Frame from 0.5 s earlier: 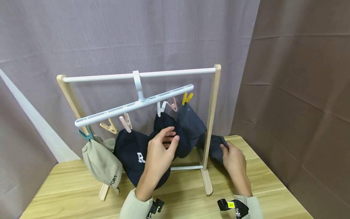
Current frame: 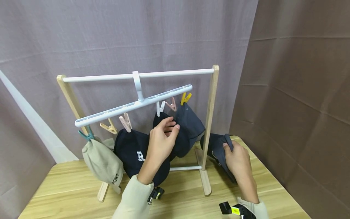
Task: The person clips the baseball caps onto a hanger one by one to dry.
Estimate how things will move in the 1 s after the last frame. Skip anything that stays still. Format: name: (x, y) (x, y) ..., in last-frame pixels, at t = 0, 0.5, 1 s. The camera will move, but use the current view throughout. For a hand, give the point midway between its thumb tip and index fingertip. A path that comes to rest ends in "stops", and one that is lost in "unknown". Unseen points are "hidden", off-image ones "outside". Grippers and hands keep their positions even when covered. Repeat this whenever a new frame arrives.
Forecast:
dark gray COLORADO cap: (219, 152) (223, 160) (222, 188)
left hand: (182, 121) (180, 112) (182, 103)
right hand: (231, 146) (228, 145) (223, 160)

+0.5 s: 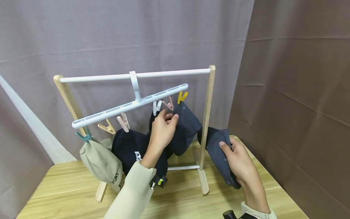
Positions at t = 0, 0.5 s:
dark gray COLORADO cap: (220, 156) (220, 182)
left hand: (177, 111) (178, 102)
right hand: (225, 141) (220, 156)

